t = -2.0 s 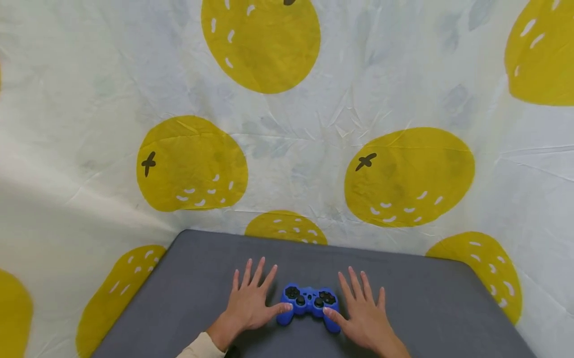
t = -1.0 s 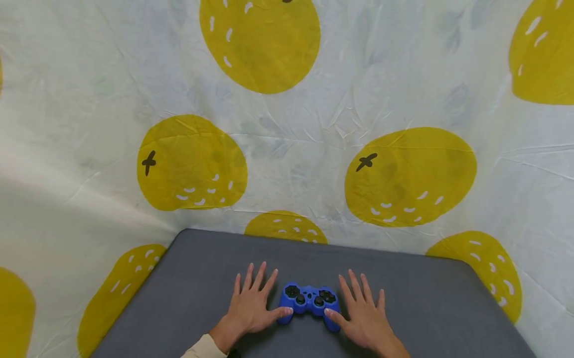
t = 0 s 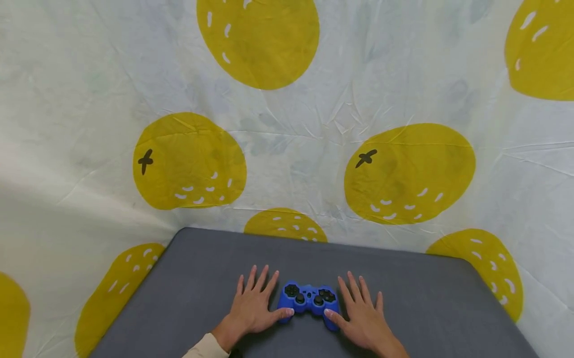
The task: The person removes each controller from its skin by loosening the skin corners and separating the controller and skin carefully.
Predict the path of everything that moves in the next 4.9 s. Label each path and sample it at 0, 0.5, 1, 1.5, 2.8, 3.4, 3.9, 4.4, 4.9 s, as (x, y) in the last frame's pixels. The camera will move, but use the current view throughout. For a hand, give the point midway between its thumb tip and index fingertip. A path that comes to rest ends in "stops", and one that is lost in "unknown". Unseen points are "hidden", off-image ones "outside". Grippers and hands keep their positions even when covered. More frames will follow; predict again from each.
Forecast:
game controller in blue silicone skin: (309, 299) (309, 299) (309, 299) (309, 299) (310, 302) (309, 296) (310, 291) (312, 285) (312, 282)

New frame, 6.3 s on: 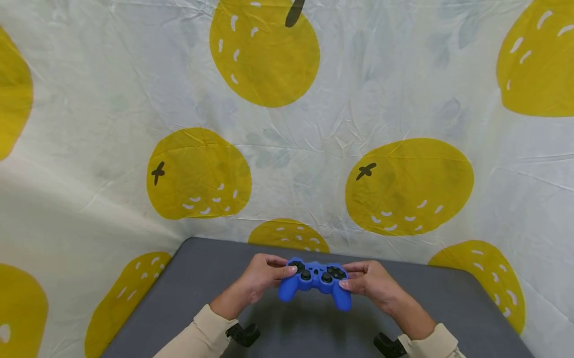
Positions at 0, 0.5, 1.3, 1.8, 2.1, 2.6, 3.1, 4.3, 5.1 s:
game controller in blue silicone skin: (316, 276) (316, 276) (318, 278) (317, 280) (318, 280) (320, 278) (321, 277) (324, 272) (327, 273)
right hand: (347, 278) (347, 277) (345, 279) (344, 280) (345, 280) (347, 276) (348, 275) (357, 276) (362, 278)

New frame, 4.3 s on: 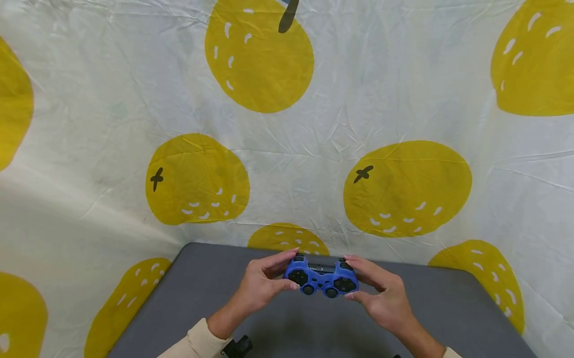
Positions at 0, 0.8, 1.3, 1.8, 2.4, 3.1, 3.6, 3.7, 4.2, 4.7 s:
left hand: (304, 268) (305, 270) (305, 270) (304, 271) (304, 272) (305, 276) (305, 280) (305, 280) (305, 283) (309, 285)

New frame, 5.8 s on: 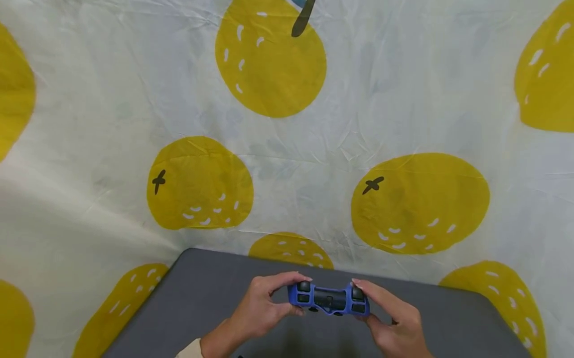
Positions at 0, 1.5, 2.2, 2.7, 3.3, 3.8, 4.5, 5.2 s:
game controller in blue silicone skin: (329, 299) (329, 299) (328, 294) (327, 292) (327, 292) (327, 287) (324, 283) (323, 278)
left hand: (314, 300) (318, 298) (318, 292) (318, 295) (314, 296) (315, 296) (314, 293) (313, 289)
right hand: (362, 302) (369, 301) (361, 302) (356, 303) (358, 305) (356, 301) (352, 297) (350, 294)

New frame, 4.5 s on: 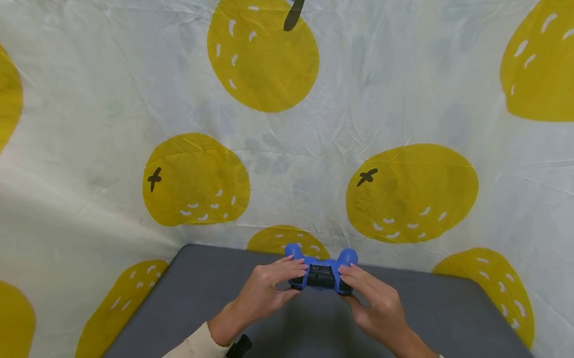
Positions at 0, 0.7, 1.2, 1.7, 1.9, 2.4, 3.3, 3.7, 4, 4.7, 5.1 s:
game controller in blue silicone skin: (320, 274) (319, 270) (318, 269) (318, 268) (316, 268) (316, 266) (314, 272) (313, 276) (310, 281) (307, 289) (307, 289)
left hand: (310, 284) (310, 280) (310, 279) (309, 278) (309, 278) (308, 275) (308, 281) (308, 284) (304, 287) (300, 295) (300, 293)
right hand: (347, 287) (345, 284) (345, 284) (344, 283) (342, 282) (340, 276) (339, 285) (338, 289) (335, 292) (331, 300) (327, 296)

